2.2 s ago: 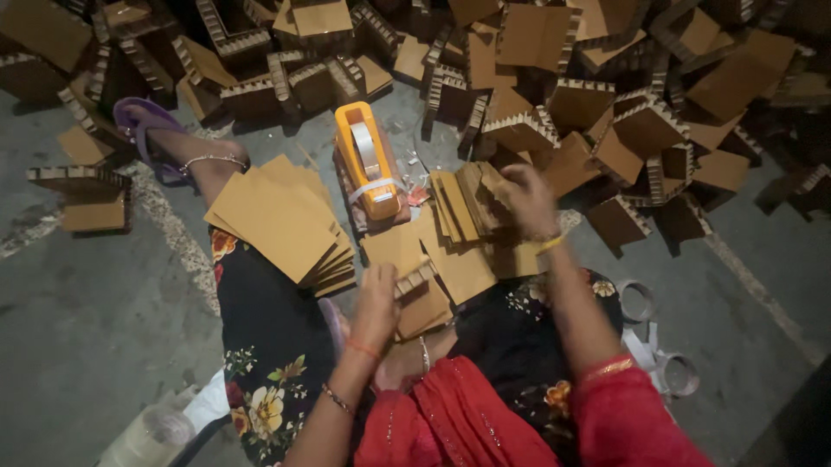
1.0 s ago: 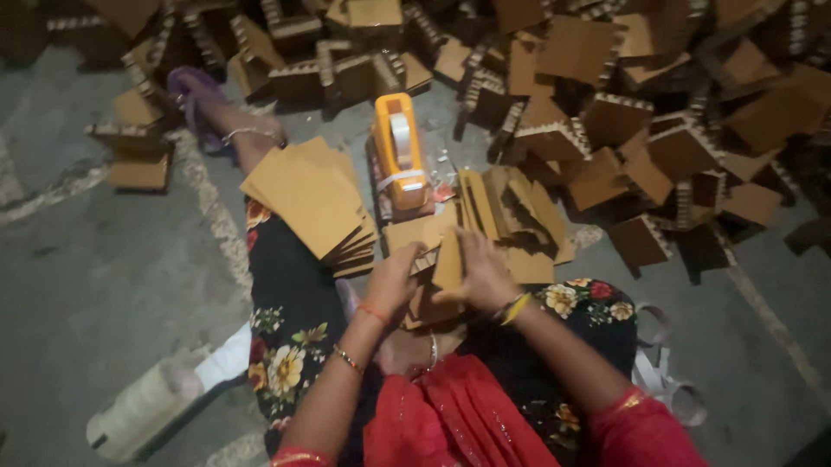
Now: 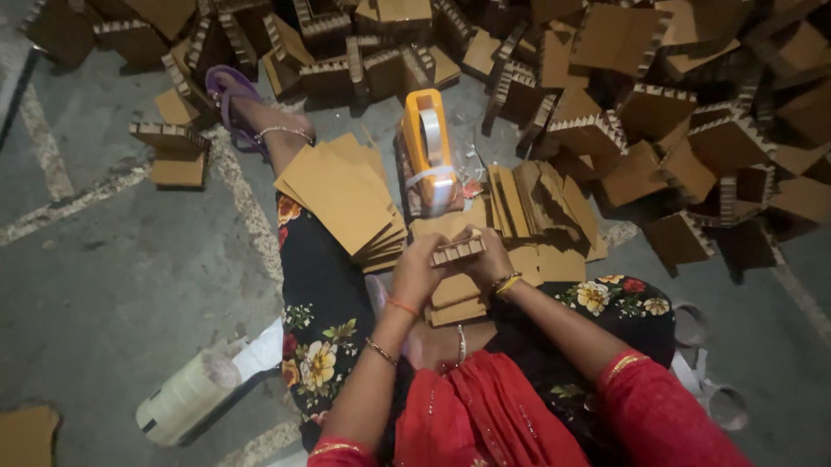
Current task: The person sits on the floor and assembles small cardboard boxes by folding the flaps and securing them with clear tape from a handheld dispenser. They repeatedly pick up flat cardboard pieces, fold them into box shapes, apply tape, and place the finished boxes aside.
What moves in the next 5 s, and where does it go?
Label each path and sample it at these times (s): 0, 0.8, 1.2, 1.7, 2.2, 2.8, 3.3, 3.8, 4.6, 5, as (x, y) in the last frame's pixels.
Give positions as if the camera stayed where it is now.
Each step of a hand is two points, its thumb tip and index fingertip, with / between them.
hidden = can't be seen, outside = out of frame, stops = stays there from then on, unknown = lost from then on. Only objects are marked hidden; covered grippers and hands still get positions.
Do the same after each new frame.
L-shaped honeycomb cardboard piece: (457, 263) (450, 252) (448, 252) (448, 253) (454, 259) (446, 237) (447, 253) stops
left hand: (458, 264)/(445, 240) (426, 251)/(437, 229) (430, 248)/(439, 226) (436, 247)/(441, 226) (436, 255)/(451, 243) (441, 277)/(425, 277) (435, 254)/(437, 228) (431, 247)/(441, 223) (429, 247)/(446, 234) (445, 268)/(453, 241)
right hand: (447, 258)/(460, 247) (469, 186)/(456, 181) (465, 227)/(464, 234) (454, 225)/(455, 211) (458, 232)/(460, 238) (468, 245)/(472, 215) (456, 229)/(456, 214) (463, 235)/(464, 247) (453, 220)/(459, 225) (469, 262)/(462, 234)

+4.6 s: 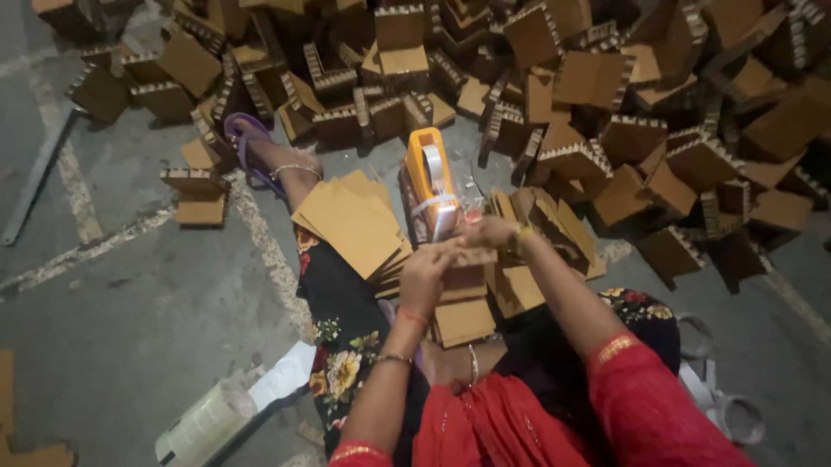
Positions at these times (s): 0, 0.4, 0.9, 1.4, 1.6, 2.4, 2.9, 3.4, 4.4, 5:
L-shaped honeycomb cardboard piece: (465, 269) (460, 269) (452, 262) (457, 256) (461, 257) (489, 269) hidden hidden hidden hidden
L-shaped honeycomb cardboard piece: (574, 163) (574, 163) (574, 163) (574, 163) (574, 163) (574, 163) (572, 148) (464, 285) (469, 295) (461, 284)
thin brown cardboard sheet: hidden hidden hidden hidden hidden hidden hidden hidden (560, 217) (506, 255)
left hand: (441, 266)/(456, 252) (458, 284)/(463, 258) (437, 266)/(444, 244) (439, 262)/(445, 241) (440, 264)/(447, 241) (478, 289)/(483, 273) (446, 265)/(439, 239) (431, 255)/(430, 240) (453, 284)/(456, 264) (448, 277)/(447, 257)
right hand: (462, 242)/(468, 247) (480, 279)/(472, 253) (452, 200)/(450, 196) (468, 268)/(474, 276) (465, 259)/(471, 240) (500, 249)/(485, 244) (559, 152)/(569, 105) (479, 327)/(475, 313) (576, 231)/(578, 185) (519, 261)/(514, 241)

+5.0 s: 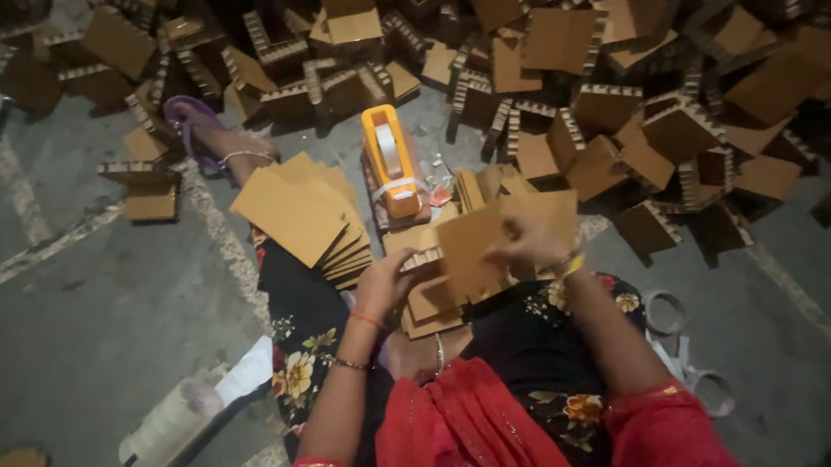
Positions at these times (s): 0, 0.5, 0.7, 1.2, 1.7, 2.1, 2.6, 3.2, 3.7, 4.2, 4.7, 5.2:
L-shaped honeycomb cardboard piece: (428, 282) (437, 283) (429, 270) (424, 262) (428, 262) (434, 268) (413, 233) (425, 275) (431, 265) (429, 267) (442, 273) (424, 251)
thin brown cardboard sheet: (475, 249) (433, 257) (424, 239) hidden hidden hidden hidden hidden hidden hidden hidden hidden
thin brown cardboard sheet: (545, 218) (548, 261) stops
left hand: (416, 273)/(414, 252) (424, 288)/(421, 261) (406, 269)/(414, 247) (400, 260)/(411, 237) (400, 258)/(414, 239) (408, 268)/(426, 245) (410, 266)/(398, 263) (410, 270)/(414, 245) (414, 266)/(417, 241) (404, 262)/(413, 244) (425, 281)/(439, 268) (405, 261)/(401, 235)
right hand: (489, 256)/(485, 233) (438, 274)/(439, 246) (434, 263)/(432, 232) (429, 230)/(435, 250) (428, 222)/(430, 217) (437, 238)/(434, 237) (429, 248)/(450, 217) (431, 239)/(428, 225) (437, 258)/(439, 268) (419, 220)/(427, 220) (445, 244)/(448, 237) (436, 247)/(427, 225)

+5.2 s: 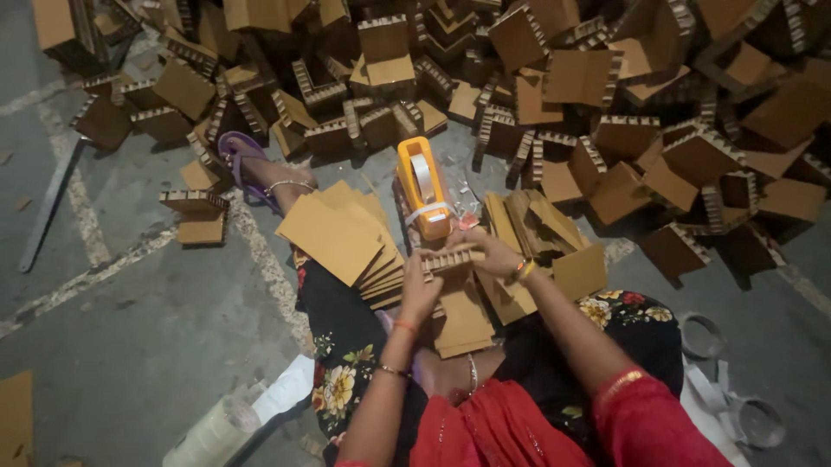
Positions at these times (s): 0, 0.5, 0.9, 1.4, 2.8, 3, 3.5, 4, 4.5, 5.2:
L-shaped honeycomb cardboard piece: (453, 267) (450, 270) (456, 266) (470, 274) hidden hidden hidden hidden hidden hidden
L-shaped honeycomb cardboard piece: (587, 167) (587, 167) (587, 167) (587, 167) (486, 298) (468, 318) (465, 308) (456, 296) (460, 297) (450, 280)
thin brown cardboard sheet: (579, 272) (579, 272) (579, 272) (579, 272) (579, 272) (579, 272) (579, 272) (553, 251) (457, 271) (445, 249)
left hand: (436, 276)/(432, 251) (441, 274)/(437, 253) (441, 274)/(439, 252) (446, 281)/(445, 262) (444, 276)/(430, 255) (432, 269)/(423, 258) (453, 297)/(447, 271) (438, 291)/(439, 265) (435, 303)/(448, 275) (427, 277)/(433, 252)
right hand: (465, 263)/(456, 242) (463, 255)/(470, 262) (459, 270)/(466, 240) (456, 258)/(456, 254) (523, 271)/(521, 265) (501, 304)/(490, 289) (511, 270)/(509, 250) (576, 250)/(576, 241) (474, 296)/(476, 262) (485, 256)/(473, 233)

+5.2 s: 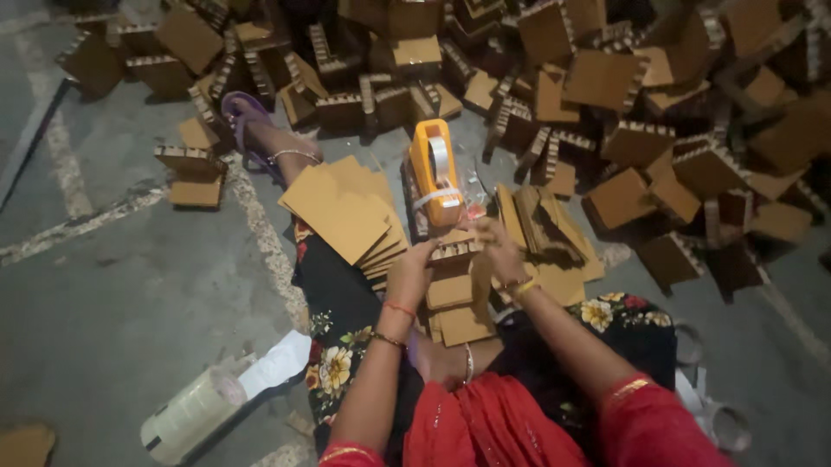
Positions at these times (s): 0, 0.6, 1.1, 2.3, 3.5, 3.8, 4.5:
L-shaped honeycomb cardboard piece: (452, 270) (452, 269) (457, 268) (451, 273) (469, 277) (484, 297) (459, 267)
left hand: (430, 265)/(439, 241) (432, 263)/(445, 240) (431, 261)/(445, 240) (437, 267)/(441, 244) (454, 265)/(466, 250) (474, 312)/(490, 296) (438, 268)/(445, 245)
right hand: (487, 250)/(477, 226) (464, 272)/(471, 283) (443, 219)/(446, 226) (454, 249)/(453, 234) (451, 243)/(454, 240) (479, 269)/(472, 257) (482, 216)/(471, 205)

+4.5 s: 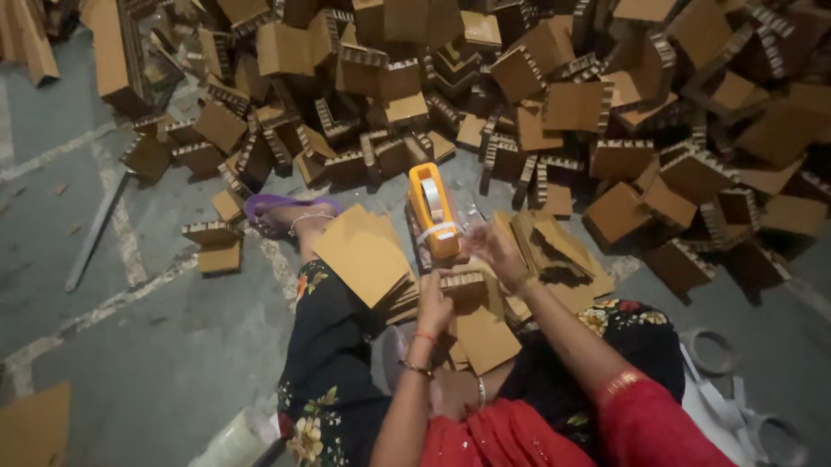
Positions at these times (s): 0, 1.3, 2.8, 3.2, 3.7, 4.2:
L-shaped honeycomb cardboard piece: (462, 291) (472, 287) hidden (284, 167) stops
L-shaped honeycomb cardboard piece: (556, 189) (556, 189) (473, 330) (470, 320) (472, 324) (471, 295)
thin brown cardboard sheet: hidden hidden (556, 234) (556, 234) (563, 240) (478, 295)
left hand: (443, 294)/(448, 270) (451, 293)/(456, 273) (446, 298)/(442, 279) (455, 319)/(462, 293) (445, 317)/(454, 299) (458, 322)/(458, 293)
right hand: (480, 240)/(471, 230) (465, 273)/(463, 274) (480, 321)/(475, 308) (477, 310)/(476, 286) (577, 275)/(575, 224) (476, 333)/(501, 281)

